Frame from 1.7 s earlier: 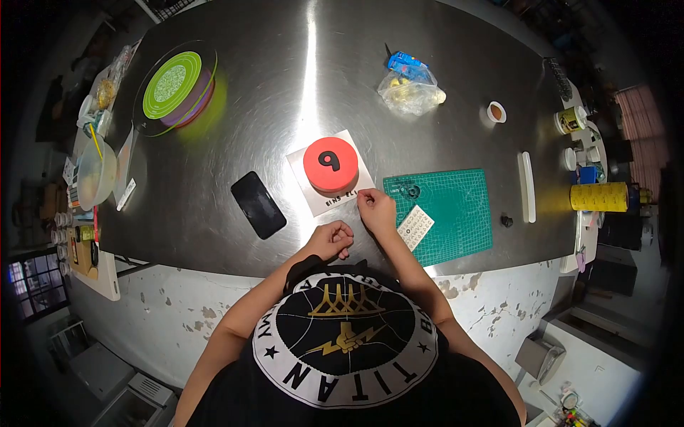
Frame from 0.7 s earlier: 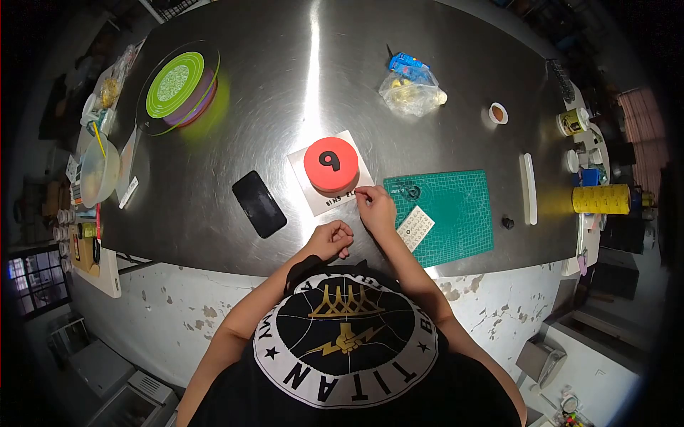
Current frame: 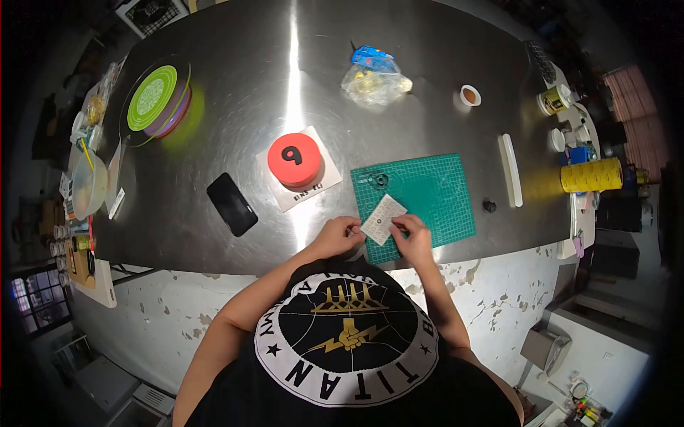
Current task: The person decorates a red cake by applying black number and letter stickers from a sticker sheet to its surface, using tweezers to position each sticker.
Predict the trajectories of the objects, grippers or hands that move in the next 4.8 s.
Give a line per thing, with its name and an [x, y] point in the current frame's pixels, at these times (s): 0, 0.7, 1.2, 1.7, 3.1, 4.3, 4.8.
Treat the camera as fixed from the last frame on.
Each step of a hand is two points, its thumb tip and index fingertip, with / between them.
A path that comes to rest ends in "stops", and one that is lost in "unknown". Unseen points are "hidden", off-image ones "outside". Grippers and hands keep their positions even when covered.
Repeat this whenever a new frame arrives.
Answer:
small black letter O: [379, 222] [379, 222] [384, 223] [385, 224] [325, 184] stops
left hand: [362, 235]/[360, 225] [379, 234]/[367, 216] [379, 229]/[375, 207] [381, 229]/[380, 206] [297, 235]/[296, 227] [297, 230]/[293, 218] [296, 221]/[287, 204]
right hand: [395, 226]/[396, 218] [386, 229]/[389, 219] [388, 230]/[391, 220] [390, 229]/[391, 221] [326, 185]/[331, 185] [327, 189]/[329, 181] [330, 190]/[339, 175]

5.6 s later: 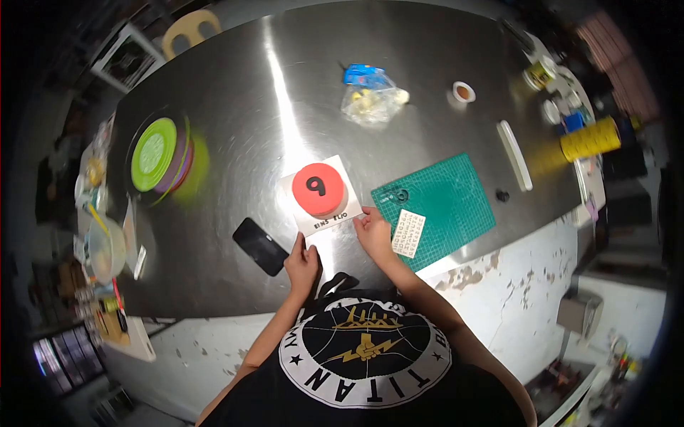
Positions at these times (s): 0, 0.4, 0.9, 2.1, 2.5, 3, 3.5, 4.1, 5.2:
left hand: [312, 248]/[301, 233] [374, 271]/[376, 266] [413, 240]/[411, 218] [578, 328]/[584, 328] [572, 367]/[574, 369] [561, 394]/[562, 396] outside unknown
right hand: [355, 220]/[363, 213] [439, 272]/[436, 276] [503, 302]/[504, 301] [532, 362]/[531, 364] [538, 383]/[537, 384] outside outside outside [586, 399]/[586, 396]

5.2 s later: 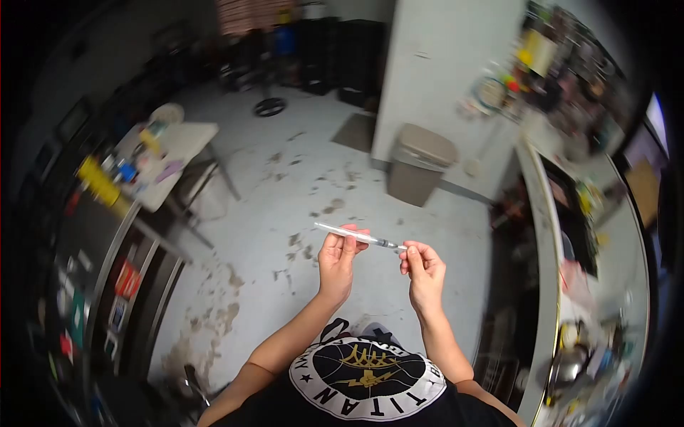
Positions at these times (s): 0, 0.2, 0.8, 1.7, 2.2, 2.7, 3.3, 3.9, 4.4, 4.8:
clear water brush pen: [356, 235] [250, 237] [153, 255] [81, 314] [74, 336] [73, 338] [67, 325] [62, 310] [65, 303] [69, 304]
small clear pen cap: [405, 249] [297, 238] [177, 280] [97, 307] [87, 316] [85, 292] [85, 270] stops
left hand: [353, 237]/[355, 225] [247, 237]/[251, 232] [150, 254]/[150, 249] [79, 312]/[82, 310] [72, 336]/[75, 335] [73, 340]/[76, 339] [67, 329]/[68, 327] [65, 325]/[65, 323] [68, 326]/[70, 327] [71, 341]/[74, 343]
right hand: [412, 246]/[405, 243] [281, 236]/[281, 236] [163, 252]/[167, 260] [87, 307]/[87, 308] [76, 314]/[79, 317] [75, 287]/[74, 285] [65, 319]/[68, 322] [59, 301]/[62, 306] [63, 295]/[65, 300] [67, 299]/[69, 303]

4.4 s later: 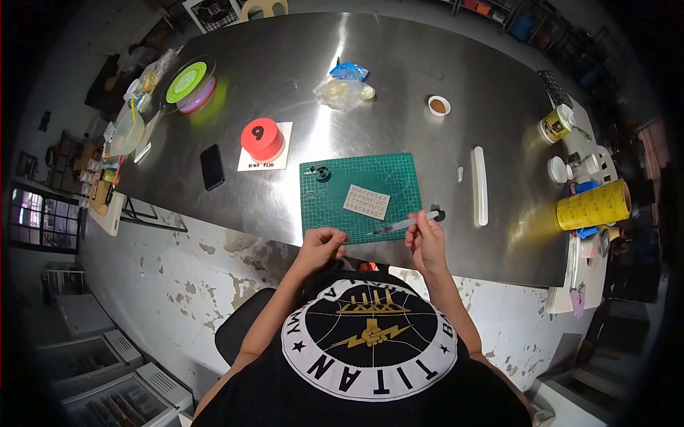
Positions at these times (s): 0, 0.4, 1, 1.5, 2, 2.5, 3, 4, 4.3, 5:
clear water brush pen: [404, 223] [405, 230] [366, 208] [331, 217] [313, 221] [310, 210] [312, 212] [303, 215] stops
left hand: [345, 236]/[346, 239] [309, 242]/[310, 246] [263, 222]/[261, 234] [285, 210]/[285, 216] [286, 209]/[287, 216] [284, 205]/[287, 208] [285, 206]/[287, 208] [240, 167]/[236, 168] [244, 164]/[238, 166] [246, 165]/[240, 164]
right hand: [422, 212]/[410, 218] [415, 222]/[409, 230] [373, 198]/[372, 213] [344, 209]/[336, 220] [324, 212]/[319, 223] [320, 202]/[315, 213] [325, 204]/[319, 214] [311, 208]/[309, 215] stops

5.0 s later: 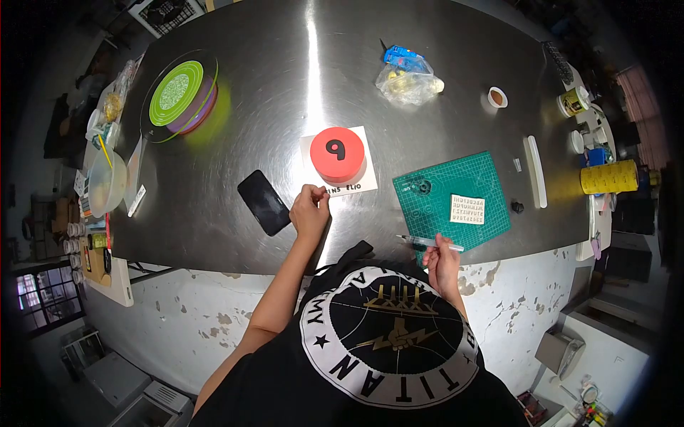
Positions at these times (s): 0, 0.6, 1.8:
small black letter E: [326, 191] [326, 192] [377, 265]
left hand: [326, 193]/[318, 194] [325, 194]/[316, 193] [360, 284]/[342, 288]

